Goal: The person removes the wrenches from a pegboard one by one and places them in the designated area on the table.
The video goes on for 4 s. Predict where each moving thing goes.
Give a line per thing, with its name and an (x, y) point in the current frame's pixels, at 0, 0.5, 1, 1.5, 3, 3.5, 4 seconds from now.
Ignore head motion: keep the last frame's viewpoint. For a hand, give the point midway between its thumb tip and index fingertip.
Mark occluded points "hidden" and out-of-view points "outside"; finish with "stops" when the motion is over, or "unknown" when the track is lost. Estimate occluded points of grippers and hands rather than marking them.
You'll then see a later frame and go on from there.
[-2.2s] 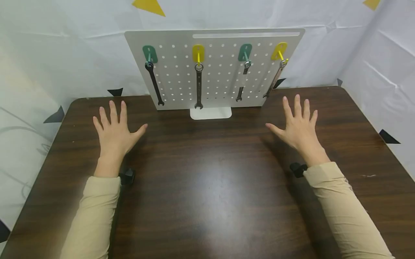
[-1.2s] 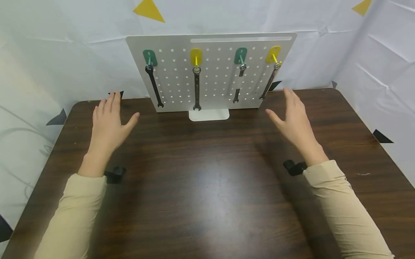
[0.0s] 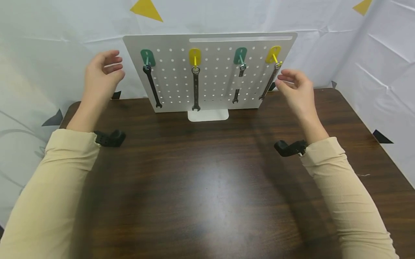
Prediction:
small silver wrench: (271, 81) (271, 81) (270, 82) (273, 88) (283, 85) (291, 87) (287, 103)
left hand: (127, 63) (137, 60) (142, 59) stops
right hand: (277, 78) (272, 79) (269, 82) (271, 86) (280, 81) (287, 84) (283, 100)

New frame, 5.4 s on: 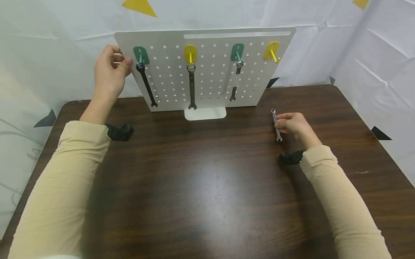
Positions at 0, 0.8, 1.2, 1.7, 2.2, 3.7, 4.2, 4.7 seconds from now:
silver wrench with white label: (236, 81) (236, 81) (236, 81) (236, 81) (236, 81) (237, 85) (241, 90) (244, 88)
right hand: (273, 121) (275, 124) (275, 125) (272, 111) (254, 94) (237, 86) (239, 87) (241, 86)

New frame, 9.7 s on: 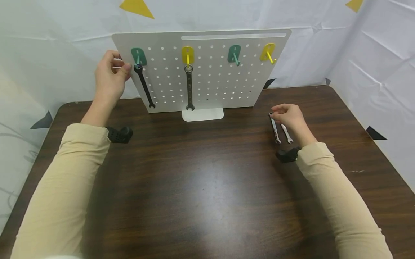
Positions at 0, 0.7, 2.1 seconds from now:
right hand: (270, 113) (225, 98) (193, 96)

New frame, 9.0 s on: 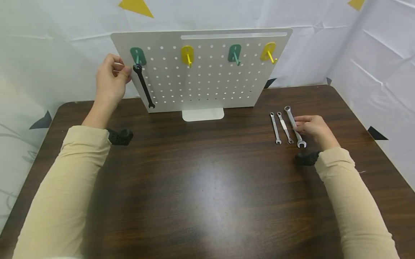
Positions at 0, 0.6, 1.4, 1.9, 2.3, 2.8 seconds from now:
right hand: (292, 124) (293, 125) (294, 125) (287, 113) (261, 104) (221, 103)

